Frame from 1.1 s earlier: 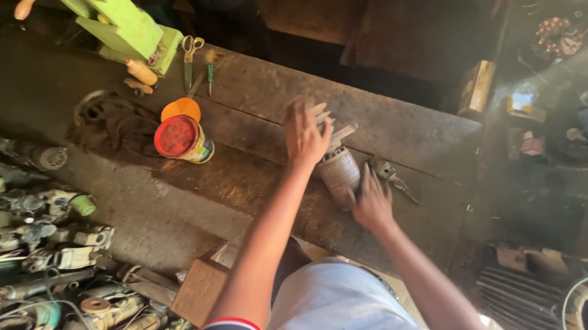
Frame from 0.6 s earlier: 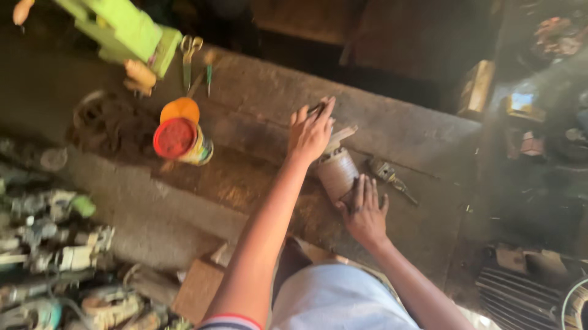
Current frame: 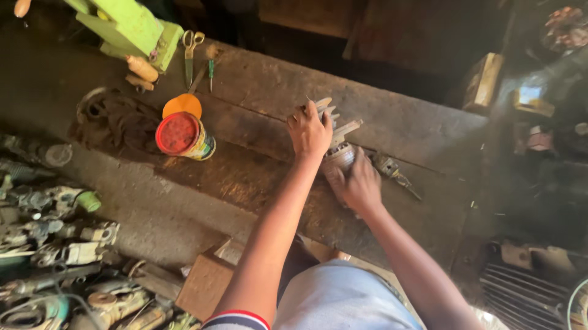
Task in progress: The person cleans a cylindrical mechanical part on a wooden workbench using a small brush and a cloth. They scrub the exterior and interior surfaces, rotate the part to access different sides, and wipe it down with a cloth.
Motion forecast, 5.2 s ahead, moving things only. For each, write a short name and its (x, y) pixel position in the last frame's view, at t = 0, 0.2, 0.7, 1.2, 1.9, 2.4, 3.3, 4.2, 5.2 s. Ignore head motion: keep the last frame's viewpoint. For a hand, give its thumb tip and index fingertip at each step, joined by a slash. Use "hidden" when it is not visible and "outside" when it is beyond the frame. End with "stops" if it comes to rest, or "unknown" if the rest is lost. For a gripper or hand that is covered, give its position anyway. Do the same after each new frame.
left hand: (325, 115)/(311, 109) (323, 112)/(321, 94) (321, 112)/(294, 96) (325, 110)/(321, 83) (326, 112)/(317, 89) (324, 114)/(298, 103) (327, 116)/(318, 88) (326, 110)/(315, 91) (329, 112)/(325, 94)
right hand: (334, 171)/(362, 149) (332, 167)/(357, 143) (339, 183)/(364, 156) (344, 186)/(367, 162) (337, 154)/(356, 137) (334, 158)/(352, 137) (331, 154)/(353, 133) (334, 159)/(361, 138) (339, 180)/(365, 153)

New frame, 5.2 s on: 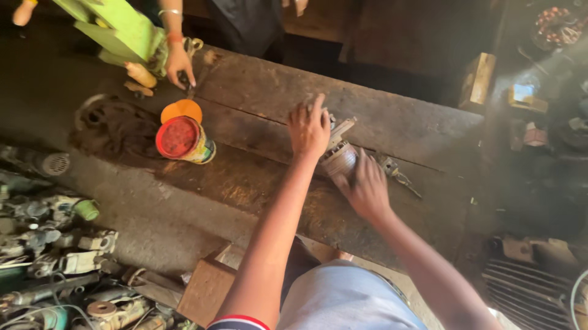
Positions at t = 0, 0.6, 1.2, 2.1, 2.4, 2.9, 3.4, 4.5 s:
cylindrical metal motor rotor with pulley: (337, 158) (337, 161) (334, 170) (334, 169) (339, 171) (337, 167) (329, 167) (327, 166)
small paint brush: (396, 171) (396, 171) (403, 173) (371, 206) (359, 176) (348, 196) (328, 204) (373, 196)
left hand: (327, 112)/(322, 94) (322, 117)/(320, 104) (301, 129)/(299, 115) (304, 130)/(304, 114) (322, 119)/(309, 101) (313, 119)/(312, 107) (300, 120)/(300, 108) (296, 122)/(297, 108)
right hand: (338, 179)/(363, 151) (350, 202)/(362, 171) (407, 180)/(406, 160) (382, 222)/(383, 208) (367, 192)/(367, 179) (353, 198)/(357, 182) (338, 216)/(336, 192) (373, 215)/(379, 197)

